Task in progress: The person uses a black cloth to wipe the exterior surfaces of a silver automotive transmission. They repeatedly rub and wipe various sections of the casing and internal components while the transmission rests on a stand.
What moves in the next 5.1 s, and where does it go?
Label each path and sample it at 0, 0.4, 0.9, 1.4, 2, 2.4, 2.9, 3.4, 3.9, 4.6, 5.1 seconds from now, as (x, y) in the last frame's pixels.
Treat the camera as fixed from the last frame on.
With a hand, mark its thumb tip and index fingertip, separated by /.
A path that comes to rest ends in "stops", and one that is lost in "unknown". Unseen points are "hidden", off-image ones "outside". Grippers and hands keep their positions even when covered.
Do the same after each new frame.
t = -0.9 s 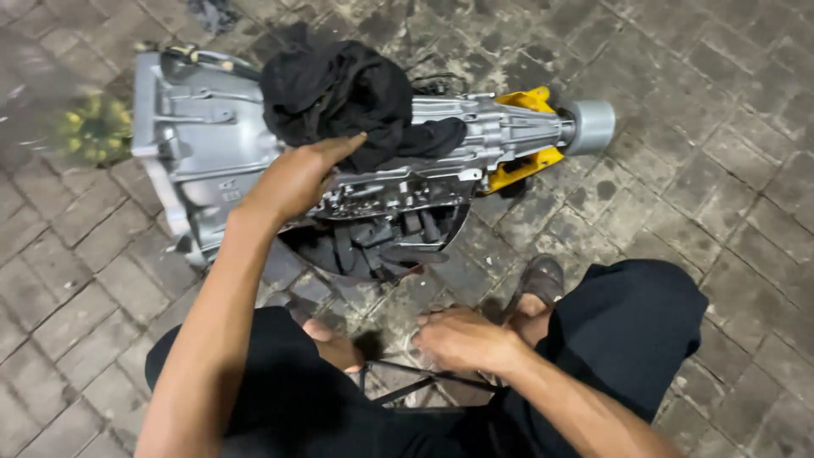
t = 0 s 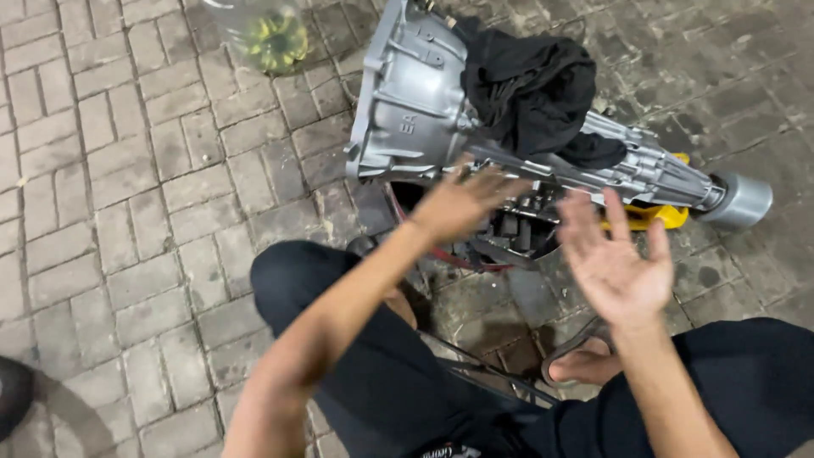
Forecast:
black cloth: (528, 92) (528, 92) (528, 92) (528, 92) (528, 92) (528, 92) (528, 92) (554, 69) outside (497, 58) (492, 51)
left hand: (489, 216)/(525, 189) (350, 118)/(337, 93) (377, 103)/(356, 83) (381, 100)/(357, 88) (385, 109)/(350, 85) (382, 96)/(349, 66) (509, 142)/(518, 95) (523, 104)/(552, 63) (518, 26)/outside (477, 104)/(505, 88) (479, 117)/(510, 91)
right hand: (661, 217)/(600, 193) (677, 232)/(649, 209) (510, 268)/(505, 249) (519, 267)/(534, 254) (520, 275)/(539, 260) (514, 267)/(525, 250) (591, 268)/(587, 243) (556, 292)/(547, 259) (566, 296)/(557, 258) (493, 167)/(493, 166) (503, 160)/(497, 172)

